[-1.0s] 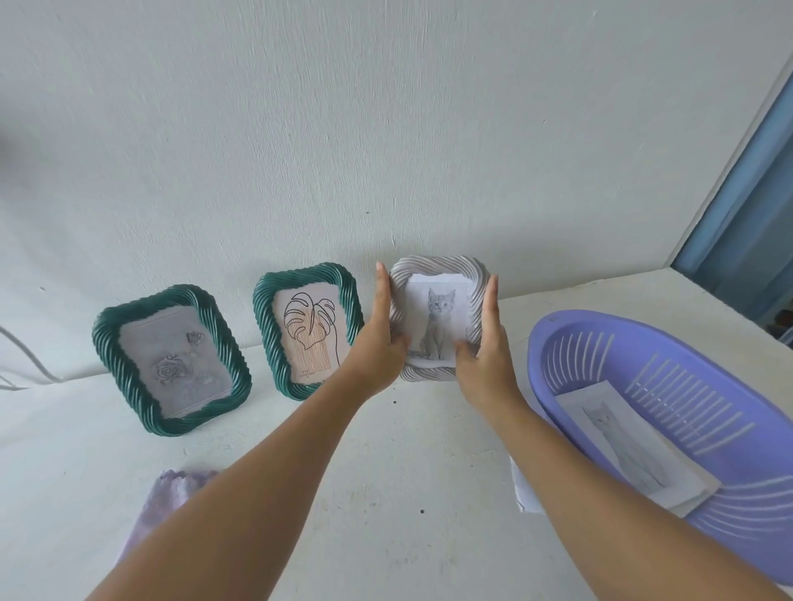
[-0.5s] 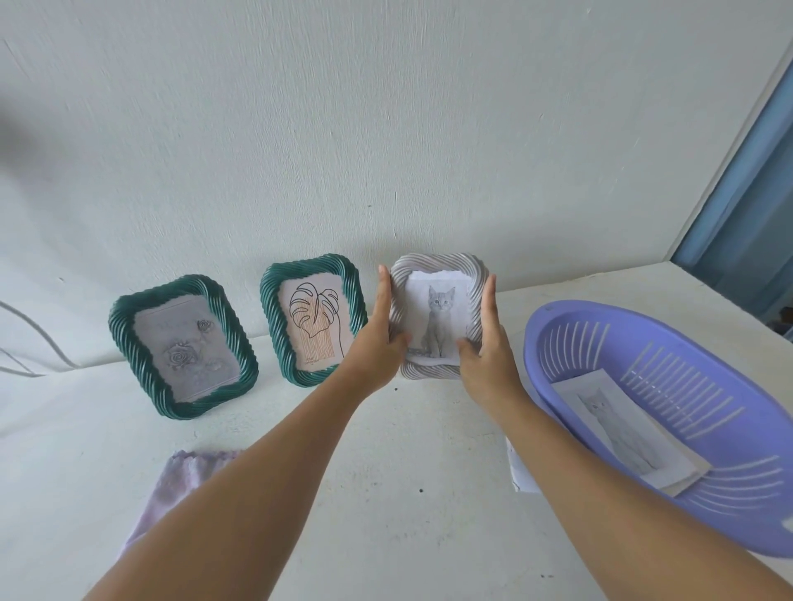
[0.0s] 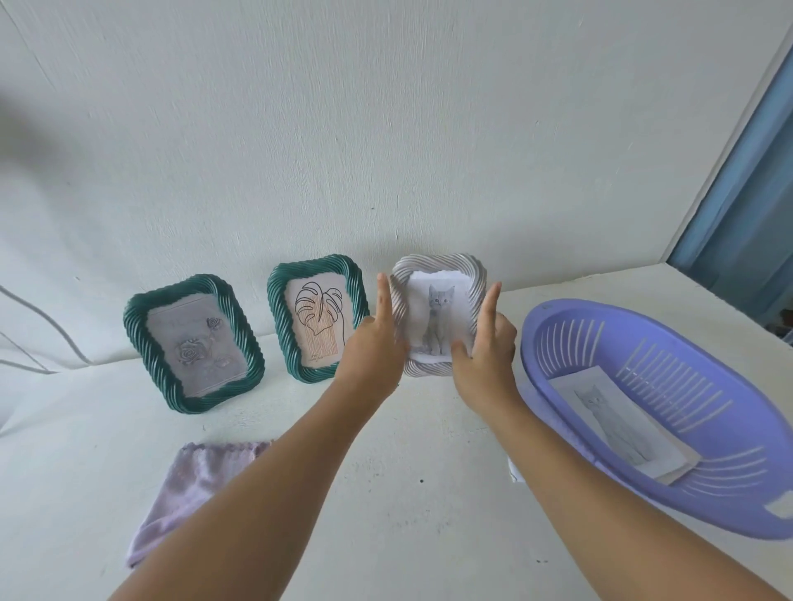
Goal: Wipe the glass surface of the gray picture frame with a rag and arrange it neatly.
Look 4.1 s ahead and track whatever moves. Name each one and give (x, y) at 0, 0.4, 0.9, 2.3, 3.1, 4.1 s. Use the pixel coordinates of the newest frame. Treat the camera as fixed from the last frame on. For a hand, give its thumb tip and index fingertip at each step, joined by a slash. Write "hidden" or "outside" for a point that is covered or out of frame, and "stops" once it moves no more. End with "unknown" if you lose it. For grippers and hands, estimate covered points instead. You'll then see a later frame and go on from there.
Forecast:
paper with rose drawing: (517, 468) (517, 468) (517, 468) (525, 386) (580, 361) (631, 382)
purple plastic basket: (660, 413) (660, 413) (660, 413) (670, 409) (687, 415) (659, 412)
left hand: (404, 336)/(379, 272) (453, 391)/(438, 357) (522, 413)/(479, 377) (499, 361)/(496, 338) (538, 331)/(511, 284) (560, 375)/(546, 339)
right hand: (458, 340)/(499, 285) (502, 358)/(521, 295) (541, 386)/(568, 328) (551, 359)/(563, 318) (602, 335)/(629, 275) (642, 372)/(630, 305)

